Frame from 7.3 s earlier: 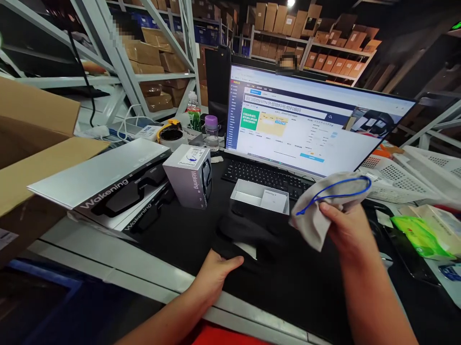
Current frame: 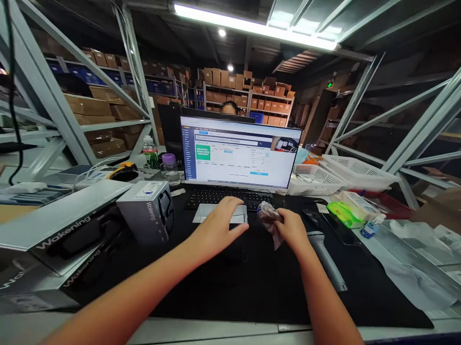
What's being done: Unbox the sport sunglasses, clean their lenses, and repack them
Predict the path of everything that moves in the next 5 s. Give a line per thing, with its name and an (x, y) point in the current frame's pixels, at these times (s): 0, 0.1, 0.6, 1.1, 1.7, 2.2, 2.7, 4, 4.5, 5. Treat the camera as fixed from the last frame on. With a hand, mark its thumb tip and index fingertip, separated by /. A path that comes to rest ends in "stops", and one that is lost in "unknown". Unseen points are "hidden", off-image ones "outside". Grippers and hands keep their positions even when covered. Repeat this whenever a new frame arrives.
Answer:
grey drawstring pouch: (270, 219) (266, 213) (241, 233) (233, 234) (217, 208) (223, 215) (244, 204) (253, 220) (244, 211) (226, 220)
small grey Wakening box with label: (147, 213) (147, 213) (147, 213) (147, 213) (147, 213) (147, 213) (147, 213) (171, 211) (160, 203) (160, 203)
left hand: (246, 223)/(247, 203) (249, 234)/(241, 200) (226, 227)/(235, 227) (218, 241)/(212, 236) (220, 215)/(213, 198) (219, 220)/(221, 199) (223, 215)/(228, 198) (157, 202)/(184, 184) (207, 231)/(205, 182) (221, 208)/(232, 208)
right hand: (277, 222)/(272, 222) (274, 220)/(270, 220) (241, 239)/(241, 226) (234, 231)/(237, 230) (223, 221)/(221, 218) (230, 218)/(222, 211) (260, 195)/(255, 193) (261, 201)/(261, 200) (259, 199)/(263, 202) (247, 218)/(254, 215)

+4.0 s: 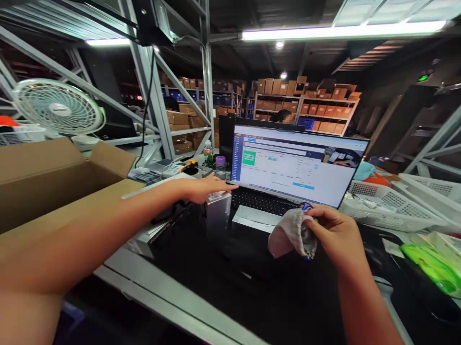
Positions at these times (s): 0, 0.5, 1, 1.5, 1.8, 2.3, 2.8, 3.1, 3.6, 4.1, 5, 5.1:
grey drawstring pouch: (292, 235) (278, 221) (261, 221) (256, 227) (269, 216) (273, 208) (271, 212) (272, 205) (275, 216) (287, 209) (282, 216) (279, 243)
purple sport sunglasses: hidden hidden hidden hidden hidden hidden hidden hidden hidden hidden (366, 226) (379, 223)
small grey Wakening box with label: (218, 205) (212, 196) stops
white protective paper strip: hidden hidden hidden hidden hidden hidden hidden hidden hidden hidden (405, 226) (426, 229)
left hand: (210, 196)/(232, 184) (246, 233)/(250, 186) (261, 214)/(272, 217) (258, 233)/(265, 232) (263, 228)/(261, 231) (253, 212)/(260, 213) (259, 207)/(262, 207) (253, 200)/(255, 199) (260, 218)/(268, 217) (264, 207)/(263, 194) (259, 211)/(257, 212) (262, 235)/(261, 231)
right hand: (304, 217)/(304, 216) (302, 215)/(306, 219) (287, 231)/(295, 231) (285, 223)/(276, 222) (290, 215)/(289, 214) (285, 223)/(282, 222) (280, 234)/(276, 232) (299, 234)/(284, 234) (284, 230)/(290, 232) (314, 215)/(315, 222) (394, 225)/(395, 228) (410, 226)/(410, 228)

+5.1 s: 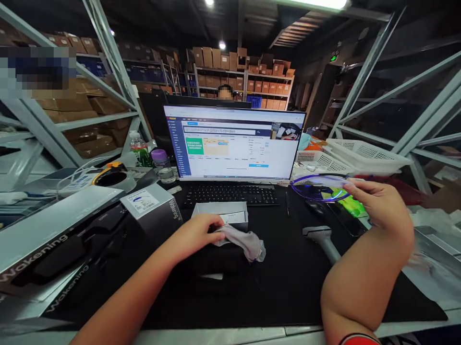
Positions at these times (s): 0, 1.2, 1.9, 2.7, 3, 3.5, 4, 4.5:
purple sport sunglasses: (321, 188) (221, 220) (219, 212) (164, 188) (183, 202) (210, 198) (214, 217) (220, 215)
white protective paper strip: (350, 184) (249, 216) (255, 206) (238, 195) (231, 230) hidden hidden hidden
left hand: (225, 233)/(223, 229) (208, 228)/(219, 209) (212, 221)/(214, 206) (163, 188)/(156, 188) (182, 195)/(175, 195) (204, 212)/(205, 202) (202, 221)/(213, 205) (211, 225)/(214, 207)
right hand: (341, 185)/(341, 185) (236, 236)/(230, 230) (260, 222)/(260, 221) (244, 202)/(245, 204) (223, 231)/(224, 226) (246, 238)/(237, 228) (250, 228)/(238, 221) (237, 229)/(226, 201)

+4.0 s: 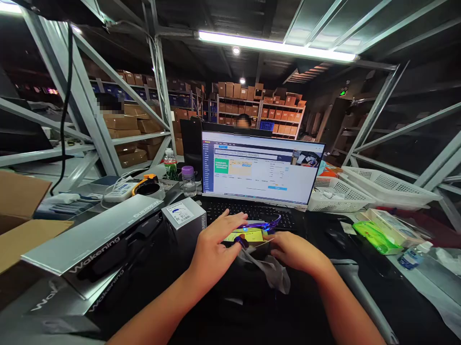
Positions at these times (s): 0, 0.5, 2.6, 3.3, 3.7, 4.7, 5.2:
purple sport sunglasses: (250, 233) (249, 232) hidden (246, 221) (242, 222) (251, 213) (246, 212)
white cleaning cloth: hidden hidden hidden hidden (349, 247) (252, 224) (248, 225)
left hand: (238, 235)/(250, 221) (247, 240)/(249, 224) unknown
right hand: (274, 249)/(261, 240) (260, 248)/(251, 219) (307, 220)/(308, 200) unknown

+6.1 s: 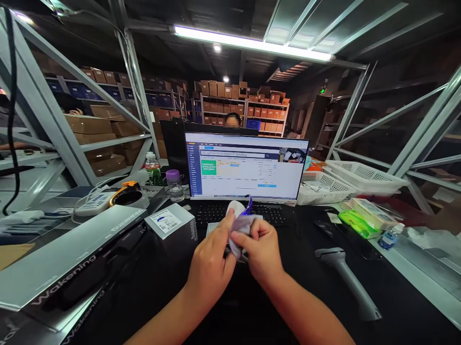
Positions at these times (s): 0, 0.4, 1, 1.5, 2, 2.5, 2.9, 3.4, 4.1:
purple sport sunglasses: (243, 218) (225, 223) (237, 250) (232, 253) (234, 260) (236, 268) (232, 262) (250, 214) (257, 245)
white cleaning cloth: (242, 229) (281, 213) (256, 256) (245, 269) (242, 265) (245, 270) (249, 271) (256, 232) (276, 240)
left hand: (227, 243)/(236, 213) (208, 232)/(220, 208) (218, 246)/(240, 228) (226, 246)/(238, 241) (238, 256)/(243, 258) (233, 254)/(242, 252) (214, 252)/(232, 248) (217, 240)/(220, 211) (238, 257)/(254, 251)
right hand: (231, 235)/(256, 245) (289, 204)/(306, 214) (256, 255)/(283, 260) (243, 273)/(271, 260) (239, 271)/(263, 266) (247, 279)/(269, 273) (251, 286)/(281, 275) (256, 225)/(275, 232) (270, 219)/(293, 230)

